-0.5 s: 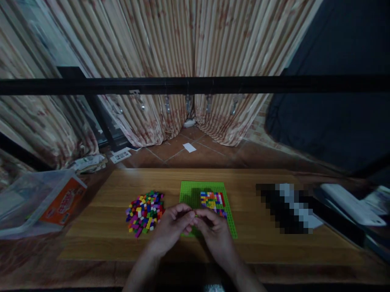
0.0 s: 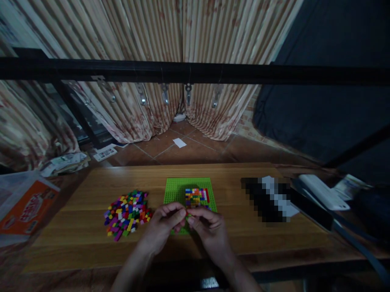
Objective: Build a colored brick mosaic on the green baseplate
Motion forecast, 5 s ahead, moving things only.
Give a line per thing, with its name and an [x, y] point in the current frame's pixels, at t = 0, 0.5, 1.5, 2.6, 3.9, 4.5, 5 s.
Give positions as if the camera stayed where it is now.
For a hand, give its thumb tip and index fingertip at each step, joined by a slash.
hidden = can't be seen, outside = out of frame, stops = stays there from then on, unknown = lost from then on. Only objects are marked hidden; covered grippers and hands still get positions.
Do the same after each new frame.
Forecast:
small red brick: [186, 212] [205, 208] hidden hidden hidden hidden hidden
small lime brick: hidden hidden hidden hidden hidden [180, 209] [188, 212]
left hand: [187, 210]/[186, 218] [158, 204]/[156, 213] [168, 208]/[168, 213] [162, 205]/[166, 207] [190, 217]/[188, 210] [181, 206]/[181, 206] [188, 213]/[188, 213]
right hand: [188, 219]/[185, 213] [207, 213]/[204, 208] [192, 214]/[189, 214] [199, 212]/[195, 208] [193, 218]/[186, 214] [200, 213]/[195, 212] [195, 213]/[192, 211]

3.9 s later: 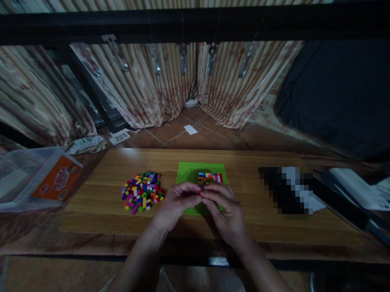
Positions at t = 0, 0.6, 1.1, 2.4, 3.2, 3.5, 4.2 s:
small lime brick: hidden [193, 191] [201, 195] hidden hidden hidden hidden
left hand: [204, 198]/[201, 192] [194, 188]/[194, 188] [201, 196]/[201, 195] [158, 196]/[166, 192] [187, 195]/[187, 195] [200, 203]/[196, 201] [209, 209]/[202, 205]
right hand: [206, 201]/[200, 196] [214, 196]/[208, 195] [208, 196]/[205, 194] [212, 191]/[211, 186] [210, 196]/[206, 191] [202, 206]/[194, 201] [208, 209]/[201, 206]

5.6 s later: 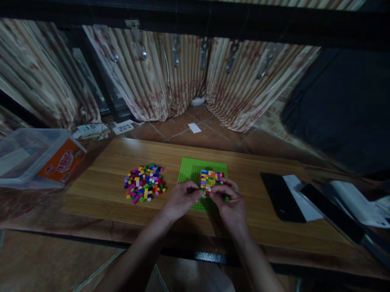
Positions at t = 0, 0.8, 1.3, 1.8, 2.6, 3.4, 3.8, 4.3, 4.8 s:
small yellow brick: hidden hidden hidden [202, 195] [220, 191] [212, 192] [212, 193] [212, 193] hidden
left hand: [204, 192]/[200, 195] [156, 189]/[160, 186] [160, 190]/[167, 190] [203, 194]/[203, 197] [193, 181]/[193, 184] [197, 190]/[200, 192] [198, 190]/[200, 192] [197, 190]/[199, 192] [168, 176]/[173, 176]
right hand: [211, 192]/[212, 192] [222, 189]/[223, 186] [221, 189]/[221, 187] [206, 202]/[203, 194] [222, 194]/[219, 191] [214, 196]/[212, 192] [216, 193]/[215, 192] stops

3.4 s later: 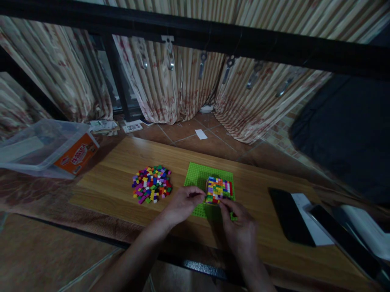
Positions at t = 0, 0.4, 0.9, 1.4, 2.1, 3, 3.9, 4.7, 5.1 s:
long yellow brick: hidden hidden hidden hidden hidden [211, 197] [218, 199] hidden hidden
left hand: [206, 198]/[207, 200] [206, 198]/[208, 200] [205, 198]/[207, 200] [177, 179]/[181, 180] [147, 179]/[151, 176] [211, 200]/[214, 199] [214, 195]/[211, 189] [218, 196]/[208, 186] [215, 193]/[206, 184]
right hand: [222, 205]/[220, 202] [224, 202]/[223, 201] [221, 200]/[222, 200] [221, 201]/[224, 201] [226, 198]/[228, 199] [227, 209]/[224, 206] [224, 203]/[225, 200] [224, 201]/[224, 196] [225, 202]/[227, 194]

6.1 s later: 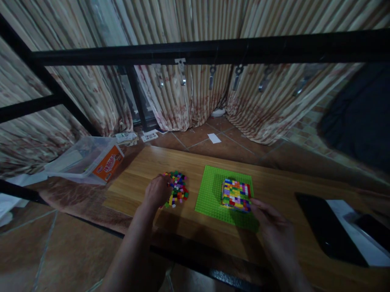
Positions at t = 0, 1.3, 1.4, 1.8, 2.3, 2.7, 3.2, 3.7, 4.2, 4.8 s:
green baseplate with brick mosaic: [226, 195] [226, 195] [226, 195] [226, 195] [226, 195] [226, 195] [233, 196] [234, 205] [228, 205] [228, 205]
blue brick: hidden [238, 210] [237, 211] [241, 207] [240, 205] [238, 204] [219, 216] stops
left hand: [170, 187]/[173, 185] [243, 213]/[247, 214] [242, 213]/[247, 214] [223, 195]/[223, 191] [231, 198]/[226, 193] [230, 198]/[226, 194] [228, 197]/[228, 190] [218, 193]/[222, 189] [213, 195]/[220, 191] [149, 186]/[150, 181]
right hand: [251, 205]/[251, 201] [250, 216]/[246, 209] [251, 216]/[246, 211] [253, 211]/[250, 208] [249, 207]/[252, 205] [248, 205]/[250, 204] [268, 205]/[268, 198] [252, 209]/[244, 211] [243, 215]/[243, 211] [241, 207]/[246, 205]

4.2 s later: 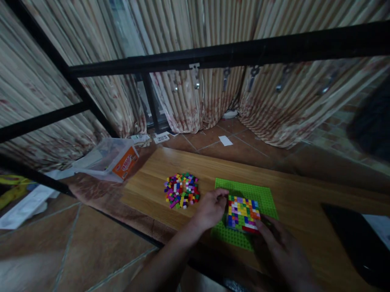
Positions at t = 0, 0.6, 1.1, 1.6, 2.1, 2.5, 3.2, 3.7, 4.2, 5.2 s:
small purple brick: hidden hidden hidden [227, 202] [248, 209] [248, 212] [247, 206] [244, 205] [237, 202] [237, 202]
left hand: [225, 199]/[233, 195] [161, 186]/[162, 181] [170, 190]/[171, 187] [228, 206]/[229, 198] [247, 217]/[246, 209] [252, 220]/[253, 216] [255, 211]/[256, 211] [248, 198]/[248, 200] [248, 205]/[251, 202] [253, 204]/[254, 204]
right hand: [258, 222]/[258, 218] [255, 213]/[262, 212] [254, 212]/[258, 210] [249, 212]/[246, 205] [248, 217]/[248, 212] [249, 218]/[246, 209] [261, 207]/[253, 201] [259, 204]/[251, 202] [253, 205]/[249, 203] [253, 207]/[253, 205]

